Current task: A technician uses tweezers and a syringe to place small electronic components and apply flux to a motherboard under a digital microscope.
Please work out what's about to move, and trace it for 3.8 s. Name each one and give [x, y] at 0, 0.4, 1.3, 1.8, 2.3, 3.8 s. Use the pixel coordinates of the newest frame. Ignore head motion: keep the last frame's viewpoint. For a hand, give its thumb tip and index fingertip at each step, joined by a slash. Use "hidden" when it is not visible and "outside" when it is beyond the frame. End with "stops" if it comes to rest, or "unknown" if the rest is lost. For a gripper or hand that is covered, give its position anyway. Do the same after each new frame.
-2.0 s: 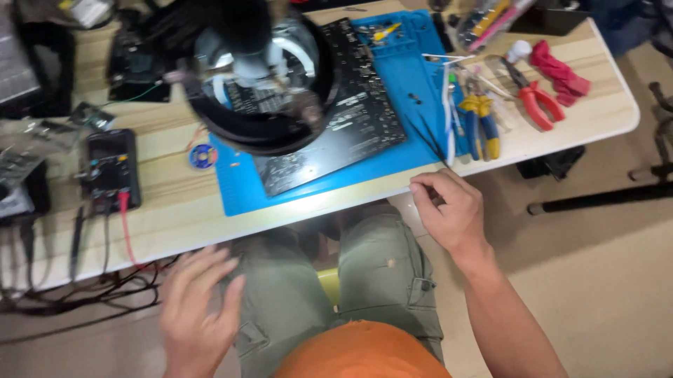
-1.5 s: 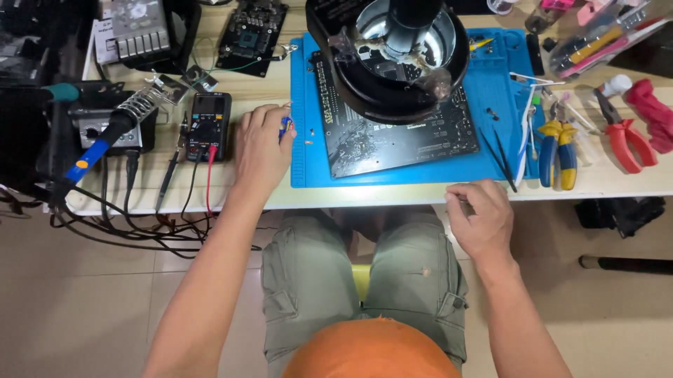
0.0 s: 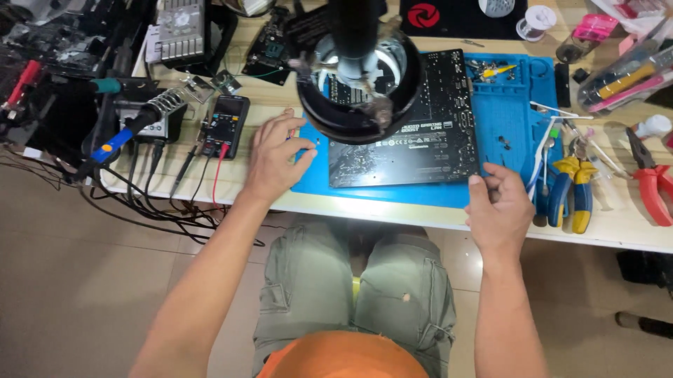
black motherboard: [402, 121] [402, 124] [405, 126] [403, 127] [405, 127] [489, 118]
left hand: [314, 150]/[309, 148] [302, 139]/[303, 137] [311, 133]/[309, 131] [312, 108]/[309, 107] [317, 158]/[321, 159] [302, 155]/[307, 155]
right hand: [478, 179]/[486, 168] [478, 184]/[483, 174] [481, 189]/[484, 177] [479, 186]/[484, 174] [466, 158]/[468, 158] [502, 154]/[510, 135]

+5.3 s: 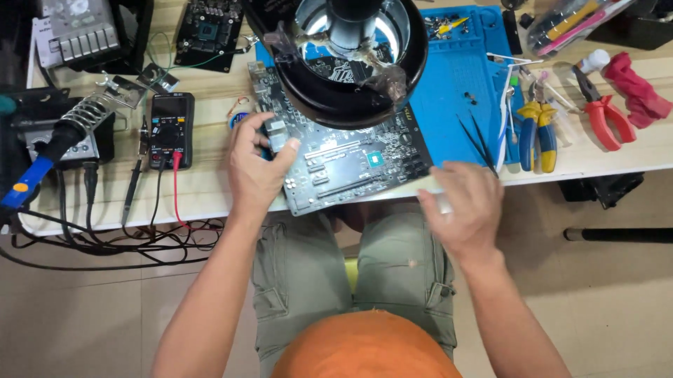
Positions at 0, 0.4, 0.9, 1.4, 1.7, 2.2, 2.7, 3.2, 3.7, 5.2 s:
black tweezers: [480, 145] [480, 145] [485, 129] [500, 132] [496, 134] [502, 133] [479, 129] [449, 133] stops
left hand: [296, 143]/[271, 116] [280, 127]/[259, 103] [274, 127]/[260, 110] [280, 123]/[266, 107] [275, 125]/[264, 104] [292, 133]/[277, 110] [286, 132]/[273, 107] [286, 133]/[275, 105] [271, 131]/[263, 109] [406, 186]/[410, 210]
right hand: [418, 192]/[431, 170] [471, 161]/[479, 150] [486, 153]/[490, 139] [509, 146]/[503, 131] [494, 142]/[495, 121] [496, 138]/[502, 127] [468, 133]/[471, 127] [488, 138]/[492, 126] [562, 124]/[560, 104] [425, 259]/[412, 203]

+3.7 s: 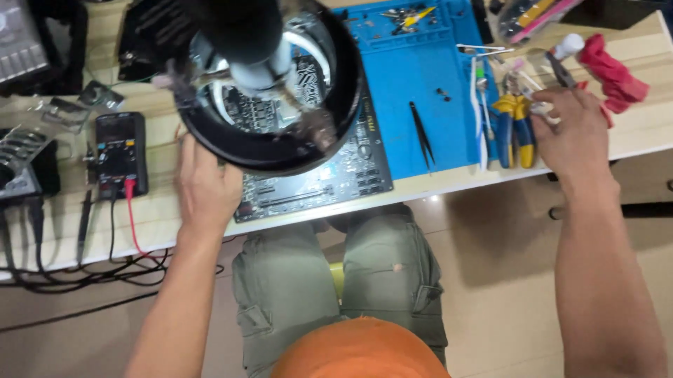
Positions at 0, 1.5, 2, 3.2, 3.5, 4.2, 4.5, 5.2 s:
black motherboard: [303, 136] [295, 139] [295, 139] [295, 139] [301, 138] [289, 132] [280, 126] [280, 133]
syringe with blue-printed label: hidden [356, 222] [358, 224] [414, 239] [398, 257] [384, 256] [371, 238] [416, 211]
left hand: [227, 150]/[215, 128] [377, 200]/[383, 225] [368, 189]/[377, 216] [284, 185]/[280, 170] [241, 135]/[214, 116] [214, 118]/[201, 111] [208, 116]/[194, 106] [208, 123]/[193, 108]
right hand: [538, 117]/[536, 96] [399, 283]/[386, 218] [437, 267]/[394, 205] [448, 282]/[415, 216] [439, 303]/[406, 234] [430, 307]/[398, 238] [424, 276]/[389, 218] [435, 230]/[388, 187]

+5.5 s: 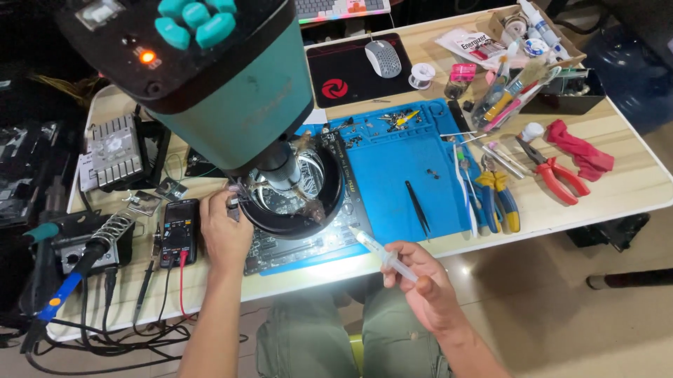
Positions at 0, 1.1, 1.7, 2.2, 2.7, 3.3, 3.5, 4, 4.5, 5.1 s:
syringe with blue-printed label: [385, 255] [402, 244] [439, 232] [526, 193] [526, 190] [529, 200] stops
clear syringe with grey-white barrel: hidden hidden hidden hidden hidden hidden [548, 45] [548, 37] [584, 19] [400, 291]
left hand: [236, 205]/[231, 191] [230, 208]/[221, 200] [237, 218]/[217, 203] [192, 188]/[179, 174] [263, 173]/[237, 131] [294, 189]/[269, 162] [291, 191]/[264, 159] [291, 183]/[278, 170] [290, 181]/[278, 155] [392, 313]/[382, 282]
right hand: [423, 280]/[388, 249] [435, 276]/[406, 240] [438, 285]/[445, 233] [523, 214]/[525, 184] [534, 189]/[529, 174] [565, 49]/[569, 43] [548, 48]/[556, 38] [547, 43]/[543, 47] outside [421, 274]/[412, 267]

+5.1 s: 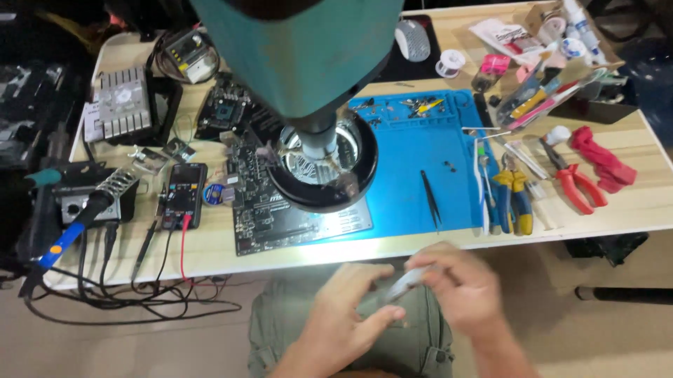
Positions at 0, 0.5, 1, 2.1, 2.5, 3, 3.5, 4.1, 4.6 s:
clear syringe with grey-white barrel: [406, 283] [370, 289] [358, 259] [352, 249] [352, 247] stops
left hand: [398, 306]/[390, 273] [366, 272]/[369, 277] [349, 245]/[354, 259] [348, 242]/[358, 236] [348, 241]/[356, 234] [346, 238]/[358, 232] [343, 234]/[353, 244] stops
right hand: [429, 269]/[421, 261] [383, 336]/[376, 282] [365, 295]/[363, 264] [354, 270]/[352, 251] [352, 269]/[350, 249] [352, 268]/[350, 246] stops

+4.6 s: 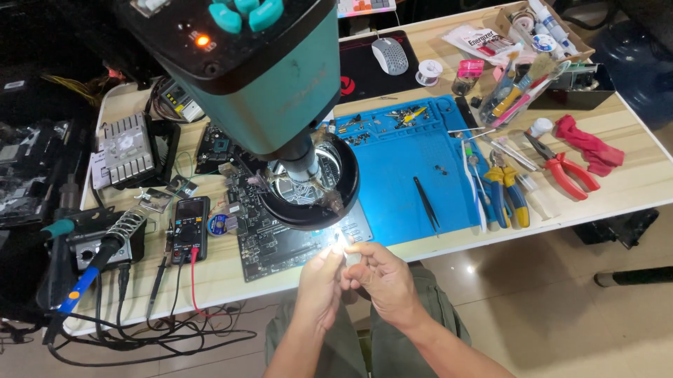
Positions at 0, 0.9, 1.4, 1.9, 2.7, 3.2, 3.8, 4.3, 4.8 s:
clear syringe with grey-white barrel: [347, 251] [347, 251] [347, 250] [349, 251] [352, 252] [440, 224] [550, 44] hidden hidden
left hand: [341, 246]/[351, 253] [342, 247]/[350, 254] [342, 248]/[351, 256] [342, 249]/[353, 256] [346, 247]/[361, 242] [392, 282]/[391, 255] [329, 366]/[329, 347] [330, 365]/[331, 351] [331, 349]/[334, 343]
right hand: [351, 270]/[347, 250] [352, 271]/[348, 252] [353, 270]/[348, 251] [355, 271]/[349, 252] [362, 286]/[356, 264] [437, 232]/[429, 214] [556, 38]/[571, 33] [552, 52]/[551, 53] [587, 83]/[575, 65]

